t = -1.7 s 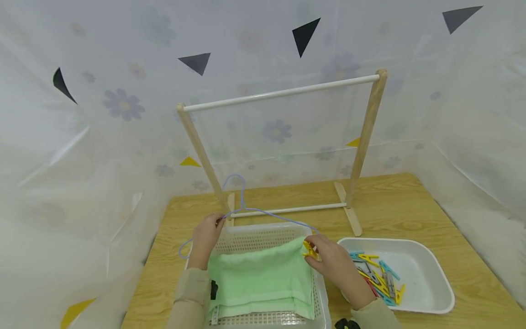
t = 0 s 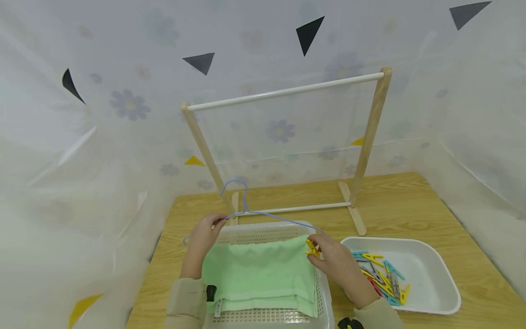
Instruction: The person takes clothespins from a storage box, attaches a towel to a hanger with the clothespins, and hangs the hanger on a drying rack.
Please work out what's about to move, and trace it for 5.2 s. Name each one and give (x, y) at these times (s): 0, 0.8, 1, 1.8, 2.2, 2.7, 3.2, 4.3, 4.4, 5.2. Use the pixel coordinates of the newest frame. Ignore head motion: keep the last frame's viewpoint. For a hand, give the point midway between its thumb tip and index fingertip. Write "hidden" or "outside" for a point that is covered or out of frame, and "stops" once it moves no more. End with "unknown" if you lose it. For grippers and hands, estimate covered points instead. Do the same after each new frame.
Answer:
blue wire hanger: (247, 213) (249, 208) (249, 206) (250, 200) (249, 197) (246, 198) (244, 198) (246, 203) (246, 204) (249, 207)
light green towel: (261, 274) (259, 262) (259, 258) (258, 247) stops
yellow clothespin: (313, 249) (312, 248) (312, 247) (316, 240) (320, 236) (322, 232) (328, 227) (335, 226) (334, 228) (329, 232)
left hand: (229, 221) (228, 215) (227, 214) (227, 208) (225, 206) (221, 206) (218, 206) (219, 210) stops
right hand: (310, 250) (310, 250) (310, 250) (316, 242) (321, 236) (323, 233) (330, 227) (337, 232) (336, 232) (332, 231)

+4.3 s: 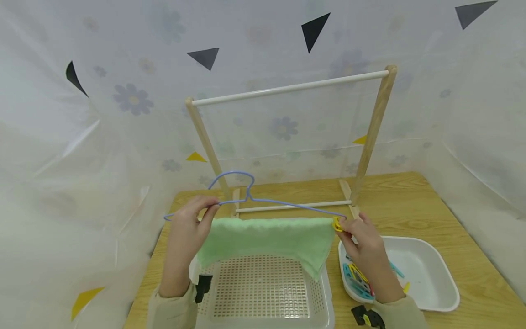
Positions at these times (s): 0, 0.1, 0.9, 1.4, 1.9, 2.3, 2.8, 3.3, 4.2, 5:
blue wire hanger: (249, 199) (249, 200) (252, 203) (253, 200) (254, 204) (255, 203) (259, 211) (260, 211) (250, 208) (246, 207)
light green towel: (265, 239) (265, 239) (262, 241) (263, 241) (263, 240) (264, 243) (262, 241) (262, 248) (258, 252) (257, 252)
yellow clothespin: (338, 224) (336, 226) (331, 229) (332, 223) (332, 217) (334, 222) (329, 229) (327, 233) (324, 232) (322, 230)
left hand: (222, 206) (222, 205) (223, 207) (224, 208) (225, 210) (226, 211) (229, 215) (229, 214) (222, 212) (218, 213)
right hand: (340, 229) (339, 230) (334, 228) (333, 228) (337, 221) (338, 218) (331, 228) (329, 228) (333, 233) (345, 233)

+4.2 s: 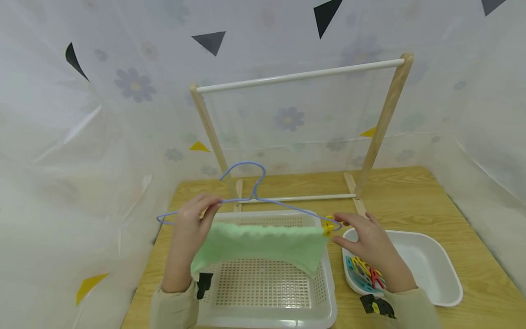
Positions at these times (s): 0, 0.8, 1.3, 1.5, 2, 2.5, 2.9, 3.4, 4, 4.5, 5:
blue wire hanger: (254, 199) (249, 199) (248, 202) (248, 209) (255, 223) (255, 221) (255, 215) (253, 210) (252, 204) (254, 201) (256, 200)
light green towel: (261, 244) (259, 244) (258, 246) (257, 250) (258, 258) (259, 260) (260, 260) (261, 261) (263, 261) stops
yellow clothespin: (329, 227) (326, 224) (327, 229) (327, 238) (330, 250) (327, 241) (327, 240) (327, 239) stops
left hand: (225, 202) (221, 203) (220, 208) (220, 214) (225, 227) (228, 226) (231, 221) (232, 218) (235, 212) (237, 208) (240, 208)
right hand: (337, 228) (351, 228) (364, 234) (366, 236) (370, 238) (372, 240) (374, 242) (376, 243) (376, 245) stops

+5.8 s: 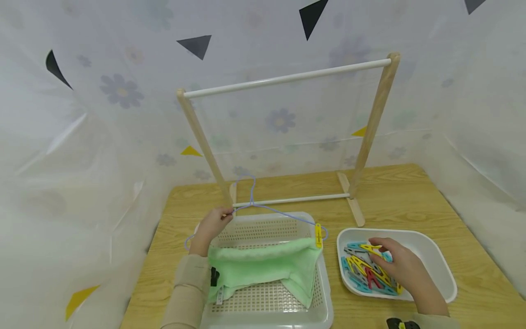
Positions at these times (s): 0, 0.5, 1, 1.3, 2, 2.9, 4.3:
left hand: (236, 214) (236, 214) (237, 218) (237, 220) (232, 221) (223, 225) (220, 229)
right hand: (371, 249) (372, 250) (373, 251) (373, 252) (372, 251) (375, 251) (406, 261)

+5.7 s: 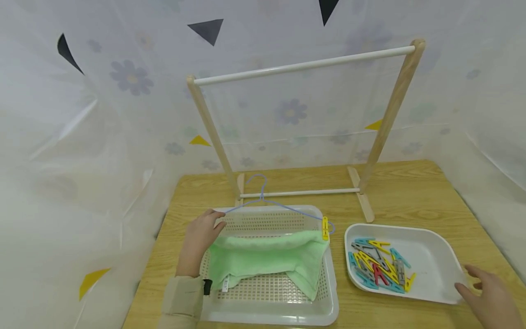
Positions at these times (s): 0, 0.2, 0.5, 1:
right hand: (463, 276) (467, 279) (472, 286) unknown

